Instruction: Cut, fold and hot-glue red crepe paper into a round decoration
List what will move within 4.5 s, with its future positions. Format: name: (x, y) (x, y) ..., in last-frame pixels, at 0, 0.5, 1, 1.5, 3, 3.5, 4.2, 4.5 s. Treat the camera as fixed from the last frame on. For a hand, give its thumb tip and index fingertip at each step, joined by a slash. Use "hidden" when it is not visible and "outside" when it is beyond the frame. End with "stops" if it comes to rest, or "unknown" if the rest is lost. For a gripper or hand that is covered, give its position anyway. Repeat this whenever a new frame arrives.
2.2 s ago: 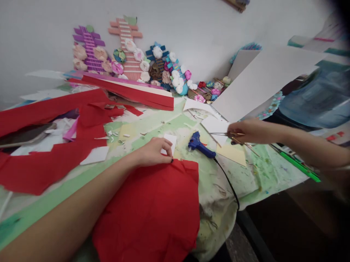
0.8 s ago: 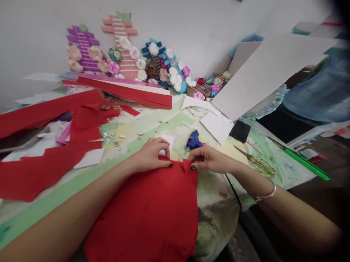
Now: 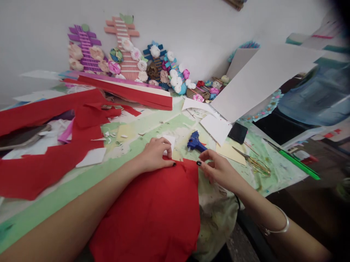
blue hot glue gun: (196, 143) (196, 143) (196, 143) (196, 143) (196, 143) (196, 143) (202, 140) (198, 146)
round red crepe paper fan with white handle: (149, 207) (149, 208) (149, 207) (148, 207) (150, 207) (150, 198) stops
left hand: (173, 163)/(169, 160) (173, 163)/(169, 159) (174, 163)/(169, 160) (174, 163)/(169, 160) (187, 168)/(189, 175) (173, 154)/(176, 161) stops
right hand: (198, 163)/(199, 162) (191, 169)/(195, 176) (187, 174)/(187, 182) (186, 181)/(179, 185) (195, 208)/(194, 220) (203, 165)/(205, 172) (201, 148)/(204, 145) (193, 159)/(195, 153)

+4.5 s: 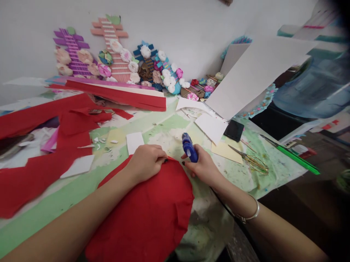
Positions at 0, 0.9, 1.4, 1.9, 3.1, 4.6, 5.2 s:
blue hot glue gun: (189, 148) (221, 164) (216, 165) (229, 161) (202, 173) (201, 175) (197, 173)
small pale pink paper scrap: hidden hidden (171, 152) hidden (86, 153) stops
left hand: (162, 157)/(167, 162) (164, 157)/(168, 160) (167, 147)/(170, 146) unknown
right hand: (186, 162)/(188, 154) (211, 174)/(210, 173) (203, 180)/(199, 178) (217, 173)/(214, 171) (197, 182)/(196, 184) (196, 184)/(197, 187) (193, 182)/(191, 182)

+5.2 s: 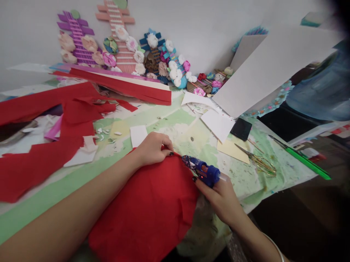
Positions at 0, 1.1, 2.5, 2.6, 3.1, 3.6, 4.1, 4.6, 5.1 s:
blue hot glue gun: (202, 170) (206, 174) (207, 176) (207, 176) (208, 176) (214, 177) (214, 177) (210, 175) (189, 166)
left hand: (170, 151)/(173, 155) (166, 153)/(170, 160) (165, 156)/(175, 160) (165, 156)/(174, 161) (166, 157)/(177, 156) (170, 153)/(182, 159) (167, 152)/(174, 162) (168, 146)/(175, 144) (167, 142)/(172, 145)
right hand: (198, 179)/(196, 179) (200, 183)/(201, 183) (201, 184)/(200, 182) (201, 184)/(200, 182) (201, 184)/(201, 184) (205, 185)/(203, 183) (205, 185)/(204, 185) (202, 184)/(202, 182) (187, 176)/(192, 178)

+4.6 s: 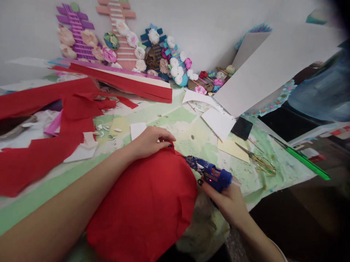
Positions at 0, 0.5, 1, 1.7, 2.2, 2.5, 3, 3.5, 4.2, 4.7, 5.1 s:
blue hot glue gun: (211, 173) (190, 164) (189, 165) (185, 167) (182, 168) (181, 167) (180, 166) (181, 167) (187, 174) (188, 179) (188, 180)
round red crepe paper fan with white handle: (144, 199) (144, 200) (145, 201) (145, 201) (144, 202) (144, 202) (144, 202) (144, 202) (143, 206) (142, 208) (140, 209)
left hand: (169, 144)/(175, 142) (167, 139)/(173, 142) (164, 145)/(172, 142) (164, 144)/(170, 147) (163, 143)/(170, 147) (163, 142)/(169, 147) (162, 143)/(169, 146) (163, 144)/(170, 147) (163, 149)/(173, 152) (165, 153)/(169, 159) (164, 156)/(173, 158)
right hand: (202, 182)/(203, 180) (188, 174)/(192, 176) (188, 174)/(192, 176) (186, 177)/(188, 177) (184, 178)/(183, 175) (184, 177)/(183, 175) (183, 174)/(184, 176) (183, 175)/(188, 177) (190, 184)/(189, 184) (191, 187)/(192, 188) (192, 188)/(192, 190)

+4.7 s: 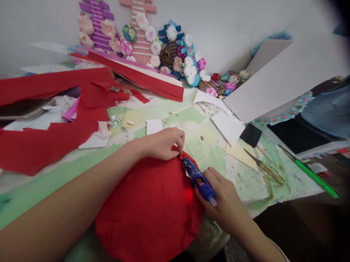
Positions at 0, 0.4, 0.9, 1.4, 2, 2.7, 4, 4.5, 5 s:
blue hot glue gun: (198, 179) (199, 180) (202, 185) (204, 186) (205, 187) (204, 188) hidden hidden hidden
left hand: (176, 151)/(180, 157) (175, 153)/(184, 157) (171, 153)/(180, 161) (172, 155)/(178, 163) (174, 155)/(178, 160) (170, 153)/(180, 158) (178, 156)/(191, 156) (187, 155)/(191, 161) (180, 134)/(178, 135)
right hand: (201, 188)/(201, 189) (201, 188)/(202, 190) (202, 191)/(205, 196) (206, 195)/(203, 194) (206, 196)/(204, 195) (203, 195)/(204, 195) unknown

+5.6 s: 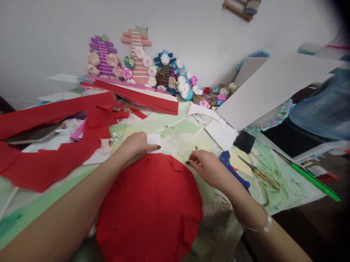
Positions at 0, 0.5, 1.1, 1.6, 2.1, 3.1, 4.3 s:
round red crepe paper fan with white handle: (150, 204) (152, 191) (184, 102) (168, 112) (165, 101) (114, 80) (165, 97)
left hand: (160, 147)/(145, 146) (161, 129)/(154, 127) (117, 95)/(129, 108) (145, 114)/(144, 107) (146, 109)/(140, 98) (105, 94)/(88, 83) (140, 108)/(136, 96)
right hand: (192, 161)/(191, 163) (179, 166)/(172, 162) (200, 124)/(200, 116) (196, 126)/(202, 112) (177, 132)/(176, 138) (243, 111)/(246, 118) (186, 131)/(185, 133)

